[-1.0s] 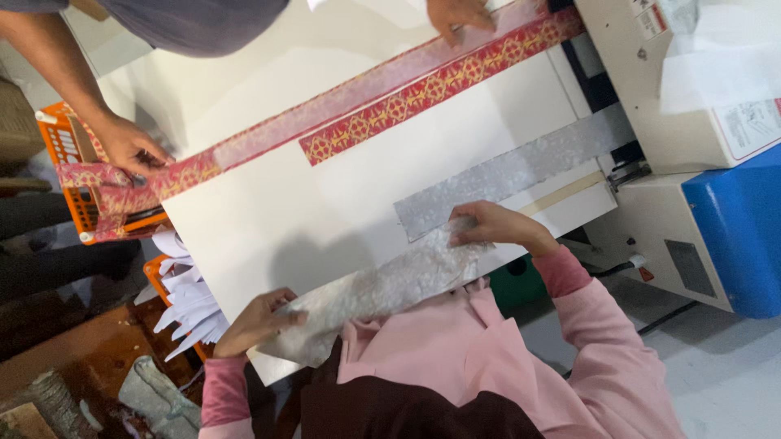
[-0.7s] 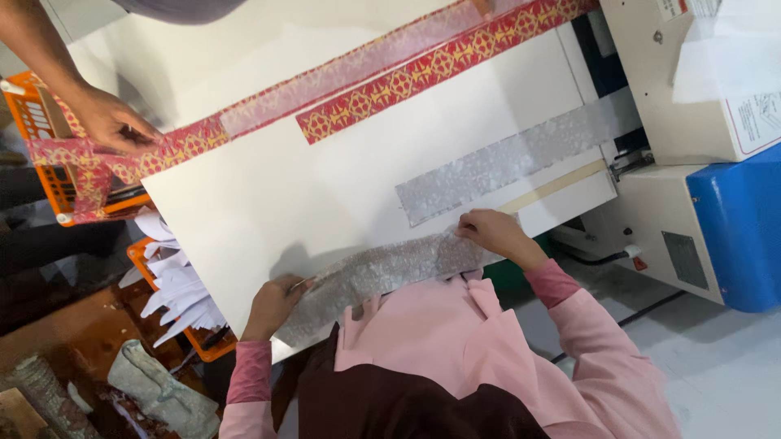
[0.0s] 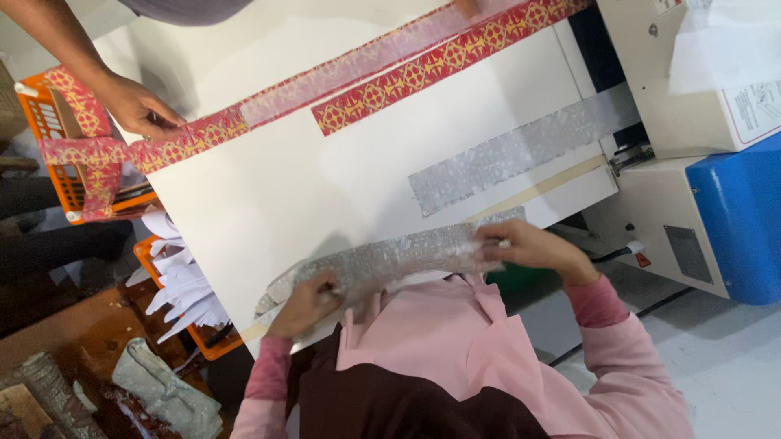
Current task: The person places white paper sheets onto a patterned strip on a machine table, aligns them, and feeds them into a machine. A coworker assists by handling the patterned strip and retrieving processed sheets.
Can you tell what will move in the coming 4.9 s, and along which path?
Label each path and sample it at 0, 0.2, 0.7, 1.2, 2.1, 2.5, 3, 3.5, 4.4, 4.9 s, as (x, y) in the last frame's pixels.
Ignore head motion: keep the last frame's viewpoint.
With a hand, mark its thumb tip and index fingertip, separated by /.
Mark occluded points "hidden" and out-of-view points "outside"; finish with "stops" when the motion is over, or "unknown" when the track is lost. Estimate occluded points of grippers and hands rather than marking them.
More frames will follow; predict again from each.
grey floral fabric strip: (393, 259) (397, 238) (350, 185) (341, 186) stops
translucent white paper sheet: hidden hidden hidden hidden outside outside outside (579, 105) (351, 179) (364, 163)
left hand: (343, 301)/(339, 294) (296, 309)/(291, 287) (237, 233)/(227, 224) (233, 227)/(210, 211) (570, 112)/(583, 91) (609, 113)/(621, 97) (637, 90)/(622, 69) (462, 120)/(463, 117) (250, 247)/(238, 255) (258, 239)/(238, 229)
right hand: (481, 254)/(478, 245) (494, 167)/(493, 168) (469, 110)/(479, 102) (546, 94)/(586, 68) (669, 53)/(670, 61) (699, 69)/(701, 72) (682, 75)/(683, 73) (686, 83)/(677, 67) (476, 114)/(485, 100) (497, 104)/(510, 80)

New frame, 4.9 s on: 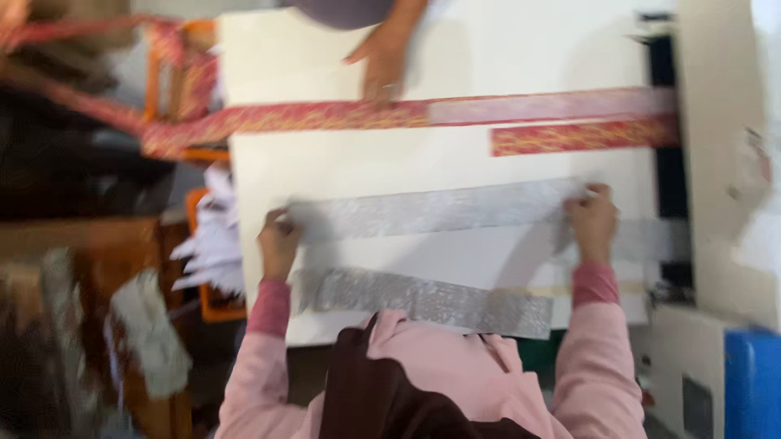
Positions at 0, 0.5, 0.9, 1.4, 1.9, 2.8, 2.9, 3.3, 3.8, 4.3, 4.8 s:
grey floral fabric strip: (433, 212) (433, 212) (438, 221) (522, 220) (515, 216) (505, 213) stops
grey floral fabric strip: (427, 301) (427, 301) (427, 301) (427, 301) (427, 301) (421, 317) (438, 306) (462, 333) stops
translucent white paper sheet: (433, 207) (435, 202) (425, 215) (502, 214) stops
translucent white paper sheet: outside outside outside outside outside outside outside outside outside outside (526, 271)
left hand: (298, 225)/(285, 209) (302, 216)/(282, 202) (316, 248)/(309, 231) (385, 249)/(381, 224) (396, 271)/(399, 249) (310, 287)/(308, 277) (303, 270)/(301, 257) (298, 256)/(289, 234) (449, 270)/(462, 246) (737, 302)/(716, 284) (347, 260)/(345, 262)
right hand: (568, 201)/(589, 185) (569, 195)/(595, 180) (490, 207)/(533, 195) (562, 190)/(627, 192) (555, 210)/(613, 203) (528, 285)/(538, 277) (539, 270)/(552, 261) (594, 249)/(637, 241) (751, 271)/(759, 288) (720, 327)/(727, 316) (706, 284)/(715, 274)

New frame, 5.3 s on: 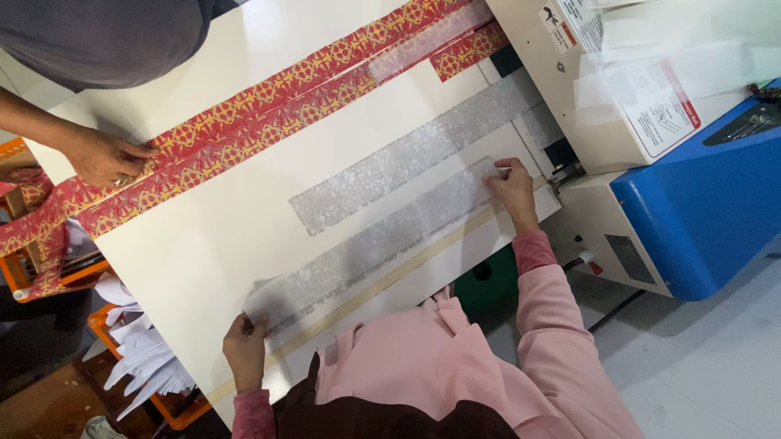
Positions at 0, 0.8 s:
translucent white paper sheet: (376, 240) (394, 222)
left hand: (265, 316)/(262, 322) (280, 303)/(251, 301)
right hand: (482, 176)/(498, 161) (498, 165)/(513, 146)

